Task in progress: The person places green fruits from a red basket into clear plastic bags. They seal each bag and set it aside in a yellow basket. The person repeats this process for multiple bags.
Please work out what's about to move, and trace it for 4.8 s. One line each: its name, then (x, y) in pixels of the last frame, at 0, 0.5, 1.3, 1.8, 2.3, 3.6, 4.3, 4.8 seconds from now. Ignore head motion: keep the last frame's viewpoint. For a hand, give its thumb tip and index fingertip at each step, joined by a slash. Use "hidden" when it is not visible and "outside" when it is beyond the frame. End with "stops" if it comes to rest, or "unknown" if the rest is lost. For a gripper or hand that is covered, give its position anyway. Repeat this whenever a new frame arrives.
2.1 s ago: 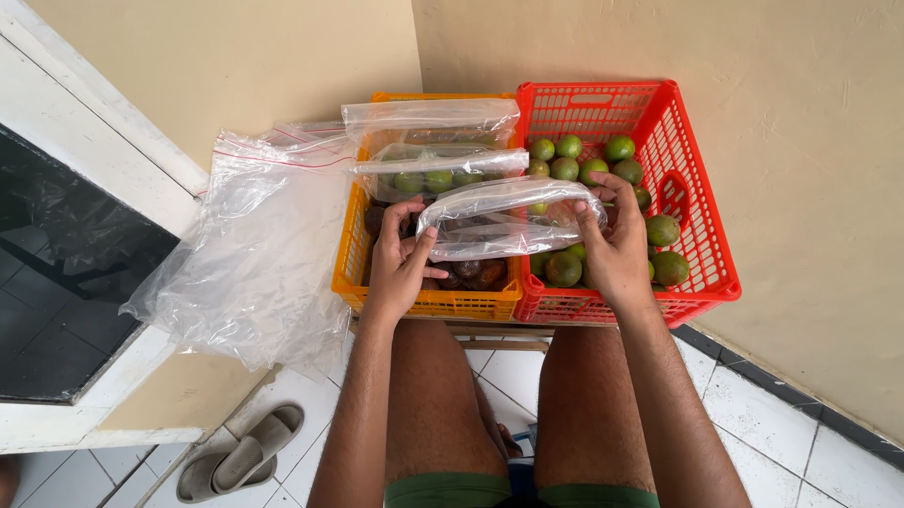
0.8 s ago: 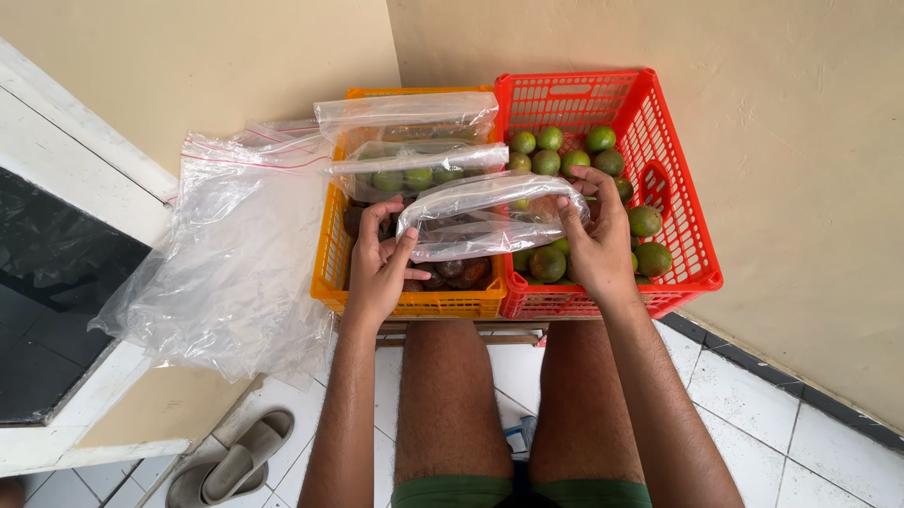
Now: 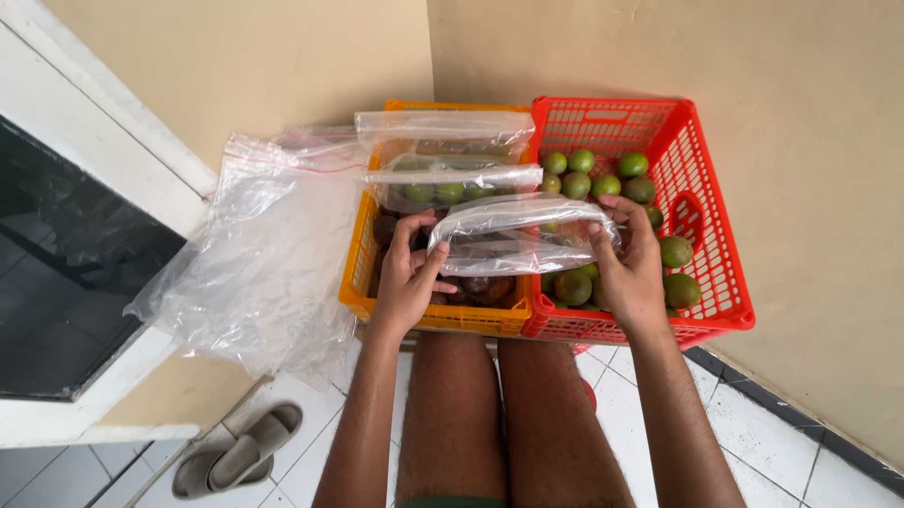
clear plastic bag with rolled rim: (520, 236) (510, 235) (493, 237) (409, 218) (283, 218) (240, 244) (256, 237) (269, 232)
left hand: (443, 243)/(435, 227) (427, 241)/(420, 244) (434, 249)/(425, 209) (344, 243)/(323, 200) (229, 268)/(181, 238) (198, 284)/(160, 262) (223, 278)/(186, 255) (234, 275)/(199, 251)
right hand: (594, 225)/(603, 197) (587, 232)/(609, 220) (568, 242)/(575, 220) (494, 208)/(488, 182) (395, 173)/(382, 159) (346, 222)/(336, 215) (348, 224)/(341, 216) (354, 225)/(344, 216)

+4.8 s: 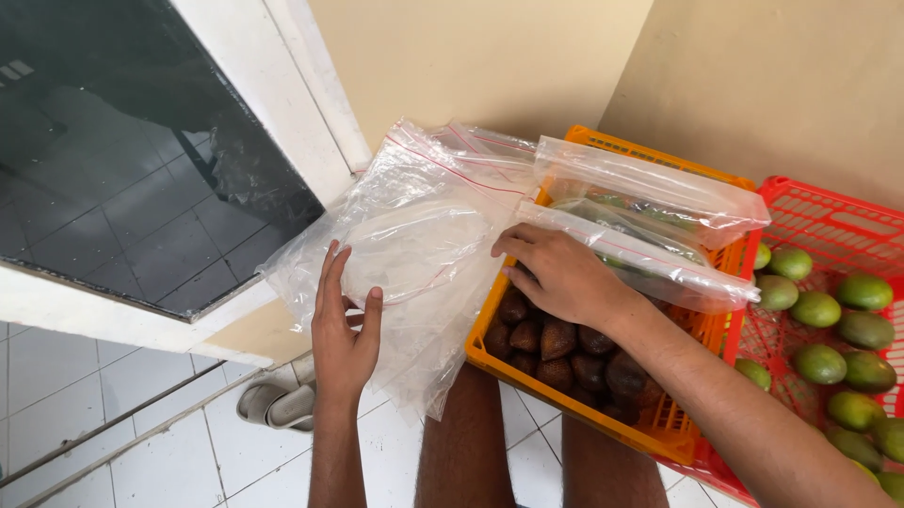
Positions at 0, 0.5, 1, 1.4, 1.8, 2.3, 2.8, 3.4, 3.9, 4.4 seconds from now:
clear plastic bag with rolled rim: (418, 251) (415, 244) (574, 258) (682, 296) (674, 304) stops
left hand: (372, 289)/(346, 251) (373, 289)/(334, 248) (504, 303)/(468, 247) (602, 324)/(582, 258) (605, 331)/(578, 254) (593, 331)/(571, 260) stops
right hand: (507, 270)/(496, 253) (522, 261)/(505, 248) (724, 263)/(732, 242) (795, 305)/(838, 261) (777, 303)/(803, 274) (781, 312)/(807, 286) stops

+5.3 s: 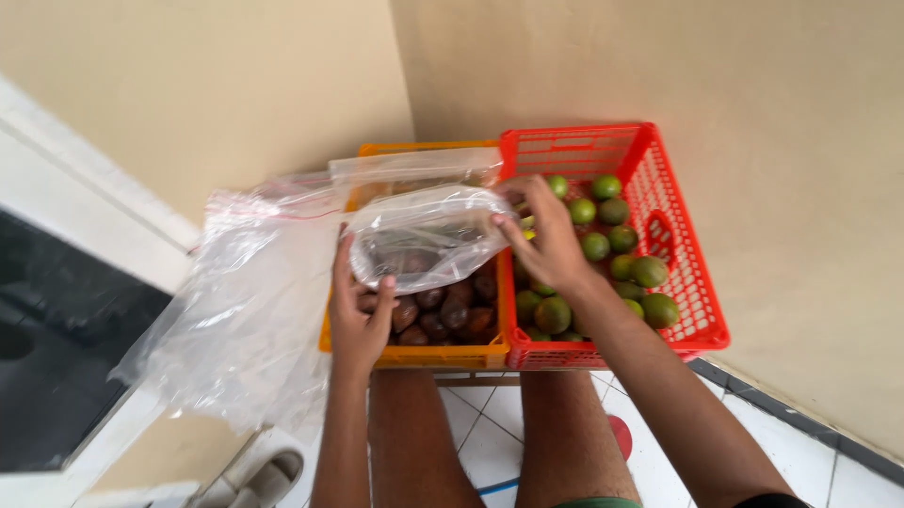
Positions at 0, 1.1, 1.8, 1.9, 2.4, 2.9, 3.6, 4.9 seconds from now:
left hand: (385, 277)/(341, 231) (390, 281)/(350, 236) stops

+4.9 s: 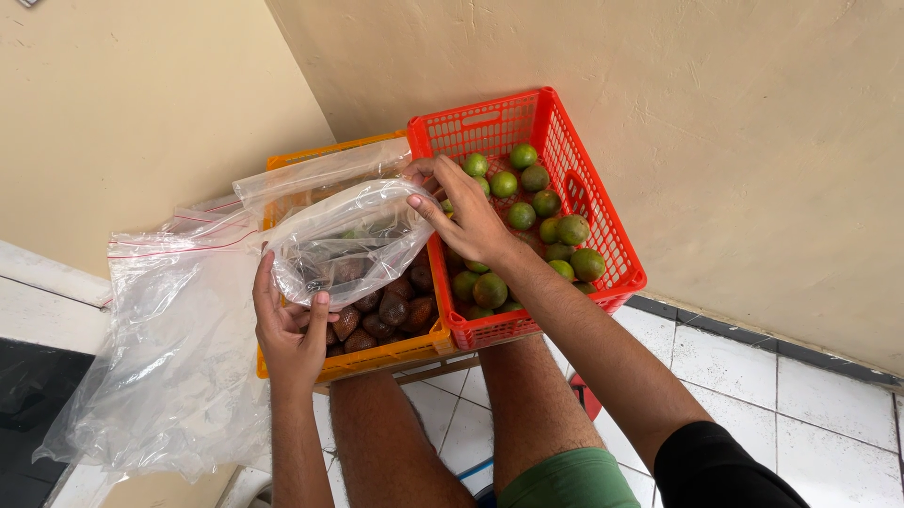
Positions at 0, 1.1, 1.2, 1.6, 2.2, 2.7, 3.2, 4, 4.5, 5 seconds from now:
right hand: (411, 194)/(408, 175) (411, 193)/(407, 172) (412, 195)/(408, 173) (412, 195)/(409, 173) (413, 195)/(409, 174) (417, 193)/(408, 174) (409, 206)/(406, 175) (404, 216)/(405, 174) (416, 217)/(398, 173) (419, 213)/(401, 170)

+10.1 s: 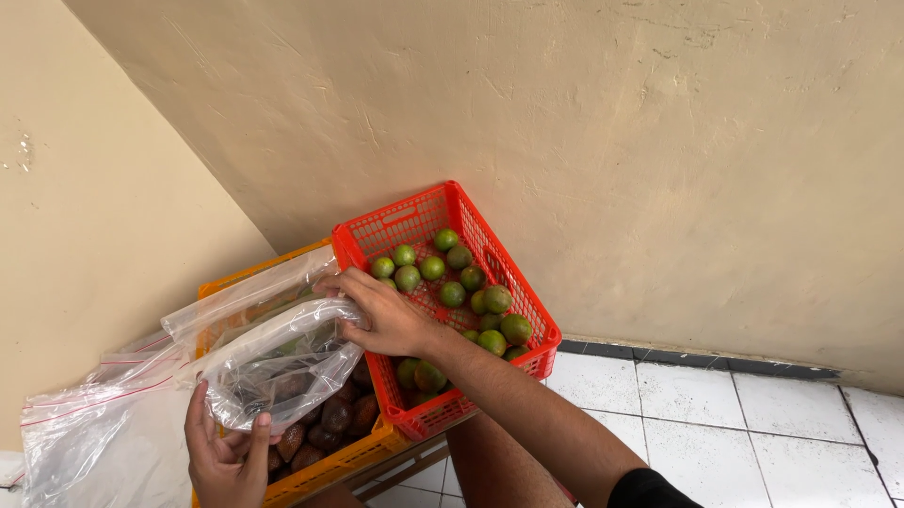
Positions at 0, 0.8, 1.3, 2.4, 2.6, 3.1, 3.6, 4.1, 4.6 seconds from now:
clear plastic bag with rolled rim: (280, 364) (281, 365) (282, 365) (282, 365) (282, 366) (281, 366) (290, 360) (418, 293) (428, 298)
left hand: (265, 419)/(202, 385) (267, 420)/(204, 385) (267, 420)/(204, 384) (267, 421)/(203, 383) (267, 420)/(203, 383) (266, 420)/(204, 383) (259, 413)/(210, 378) (370, 326)/(354, 286) (386, 323)/(368, 287)
right hand: (342, 323)/(318, 292) (342, 324)/(318, 292) (343, 324)/(318, 292) (343, 324)/(318, 291) (343, 323)/(318, 292) (343, 324)/(317, 291) (340, 316)/(330, 286) (465, 255)/(458, 248) (471, 274)/(462, 253)

